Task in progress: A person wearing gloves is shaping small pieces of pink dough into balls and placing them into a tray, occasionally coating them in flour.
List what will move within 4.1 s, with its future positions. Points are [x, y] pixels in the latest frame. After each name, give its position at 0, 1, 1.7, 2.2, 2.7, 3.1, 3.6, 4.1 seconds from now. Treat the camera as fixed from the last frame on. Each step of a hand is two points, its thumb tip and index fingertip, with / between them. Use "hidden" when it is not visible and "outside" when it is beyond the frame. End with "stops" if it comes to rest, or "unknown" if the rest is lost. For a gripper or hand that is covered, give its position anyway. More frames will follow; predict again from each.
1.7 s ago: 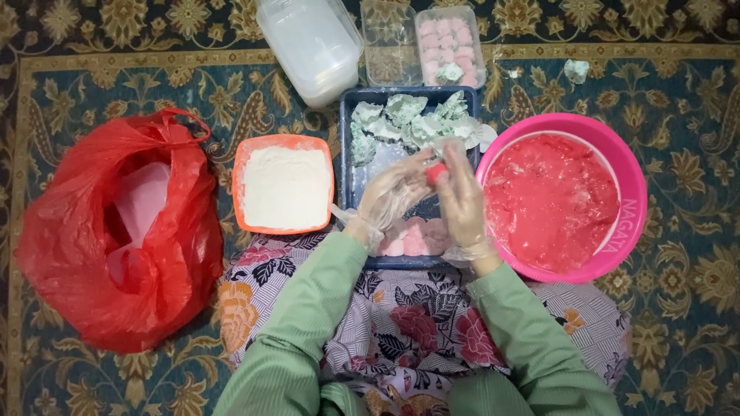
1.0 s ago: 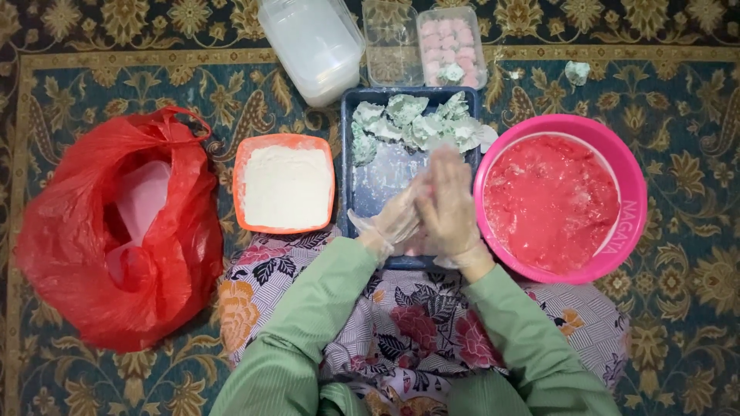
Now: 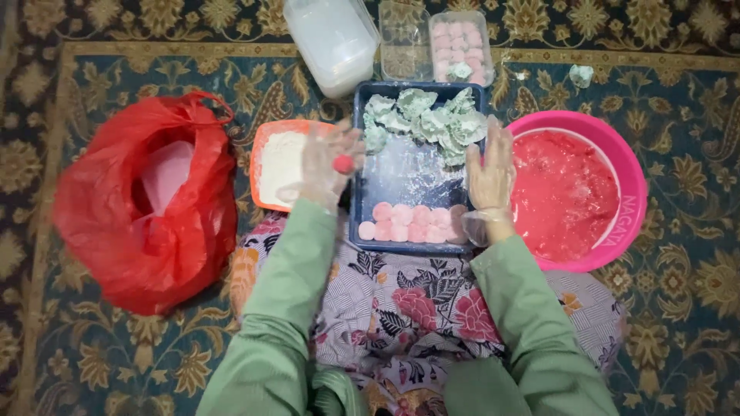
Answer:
small pink dough ball: [342, 164] [300, 167] [321, 167] [323, 186] hidden hidden hidden hidden
left hand: [311, 123]/[349, 127] [254, 138]/[265, 143] [319, 167]/[323, 163] [325, 186]/[324, 178] [306, 170]/[300, 171] [319, 179]/[320, 170] [313, 184]/[310, 185] [304, 175]/[301, 175]
right hand: [467, 146]/[492, 120] [494, 162]/[509, 140] [496, 168]/[500, 149] [490, 170]/[494, 151] stops

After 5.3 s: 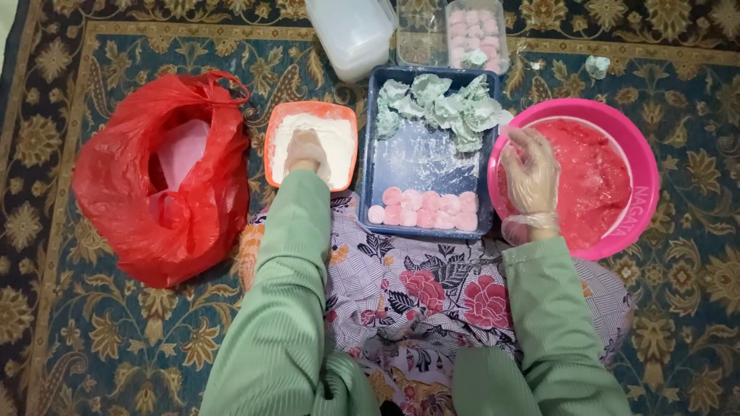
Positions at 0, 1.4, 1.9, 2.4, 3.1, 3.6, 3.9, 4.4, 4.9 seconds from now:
left hand: [314, 146]/[312, 145] [327, 147]/[315, 149] [379, 165]/[370, 172] [388, 202]/[385, 203] [496, 221]/[488, 213] [504, 237]/[500, 226] [493, 216]/[481, 210] [489, 216]/[491, 211] [486, 224]/[492, 214]
right hand: [502, 148]/[509, 133] [502, 147]/[509, 131] [499, 148]/[506, 131] [498, 146]/[508, 128] [465, 144]/[488, 128] [513, 137]/[482, 128] [566, 115]/[560, 101] [526, 147]/[535, 127] [533, 150]/[530, 142]

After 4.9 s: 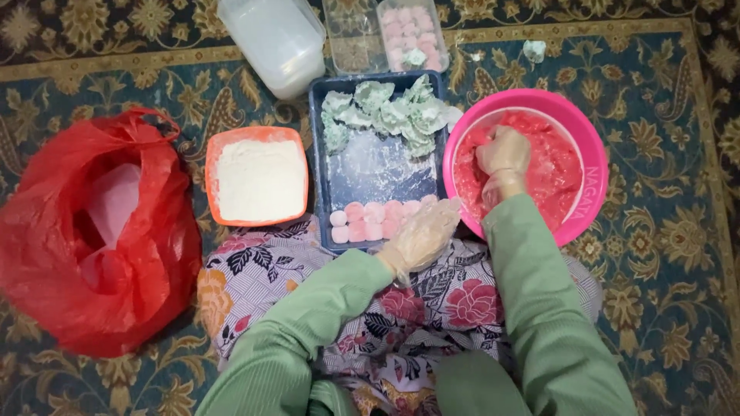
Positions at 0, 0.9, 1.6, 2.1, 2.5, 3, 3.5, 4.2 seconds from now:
stretchy piece of pink dough: hidden [436, 164] [399, 168] [390, 160] [383, 154] [397, 159] [398, 161] [386, 165]
left hand: [453, 237]/[458, 225] [408, 188]/[414, 172] [384, 159]/[390, 161] [396, 164]/[390, 161] [387, 154]/[385, 151] [378, 143]/[386, 148] [380, 145]/[406, 160] [390, 163]/[396, 155]
right hand: [488, 153]/[484, 145] [449, 164]/[439, 146] [411, 160]/[430, 127] [397, 172]/[405, 154] [422, 148]/[421, 134] [417, 150]/[424, 149] [388, 171]/[399, 156] [378, 195]/[390, 137]

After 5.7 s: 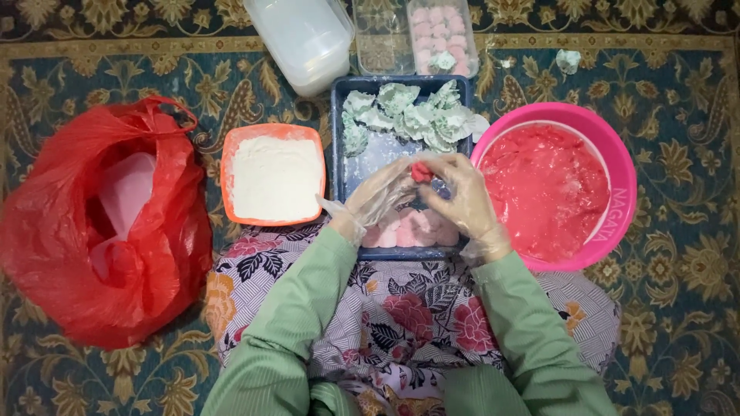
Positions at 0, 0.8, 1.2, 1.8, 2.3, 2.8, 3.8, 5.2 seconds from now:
left hand: [423, 175]/[438, 169] [427, 172]/[417, 174] [410, 164]/[417, 173] [404, 150]/[413, 150] [418, 162]/[421, 158] [422, 169]/[419, 169] stops
right hand: [420, 193]/[420, 166] [417, 179]/[419, 172] [419, 173]/[426, 168] [436, 164]/[438, 161] [412, 181]/[422, 159] [415, 186]/[416, 162] [435, 168]/[440, 162] [416, 176]/[425, 162]

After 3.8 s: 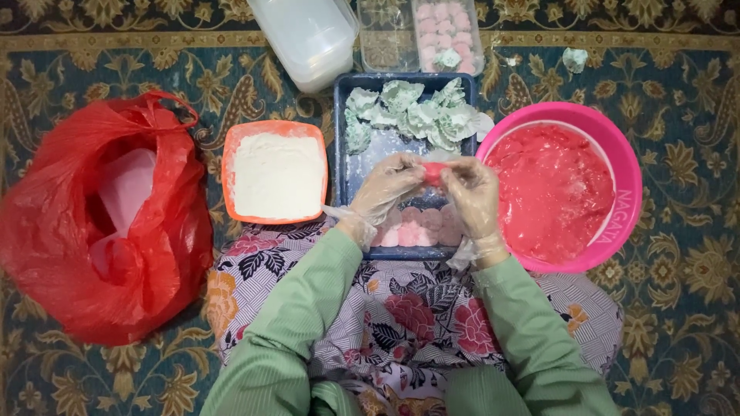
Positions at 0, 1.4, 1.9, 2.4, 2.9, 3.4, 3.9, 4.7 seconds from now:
left hand: [426, 170]/[426, 165] [428, 173]/[427, 167] [425, 166]/[426, 164] [434, 167]/[434, 164] [423, 181]/[431, 156] [436, 186]/[437, 175] [437, 203]/[434, 151] [431, 169]/[436, 163]
right hand: [439, 168]/[445, 161] [420, 176]/[430, 161] [430, 174]/[433, 163] [454, 157]/[447, 145] [414, 180]/[434, 156] [443, 157]/[450, 156] [429, 165]/[435, 162] [438, 165]/[438, 150]

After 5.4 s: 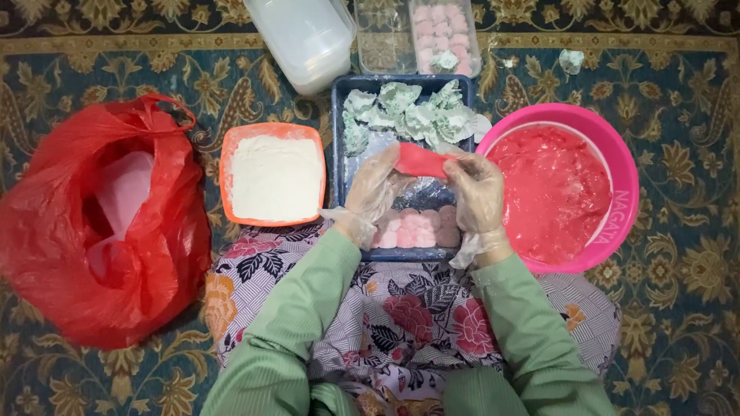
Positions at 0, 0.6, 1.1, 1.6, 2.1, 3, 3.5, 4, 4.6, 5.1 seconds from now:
stretchy piece of pink dough: [422, 162] [417, 164] [434, 178] [449, 177] [444, 167] [412, 167] [396, 152] [429, 168] [419, 162] [417, 169]
left hand: [399, 143]/[411, 151] [423, 175]/[415, 159] [431, 190]/[428, 170] [430, 193]/[435, 177] [428, 169]/[440, 167] [418, 156]/[414, 162] [363, 126]/[372, 130] [409, 155]/[416, 148] [418, 149]/[425, 151] [414, 155]/[413, 159]
right hand: [443, 163]/[451, 155] [444, 157]/[439, 139] [443, 160]/[447, 158] [476, 149]/[479, 154] [487, 145]/[479, 141] [420, 177]/[422, 168] [438, 166]/[439, 159] [432, 167]/[439, 153] [423, 175]/[439, 145] [420, 174]/[428, 163]

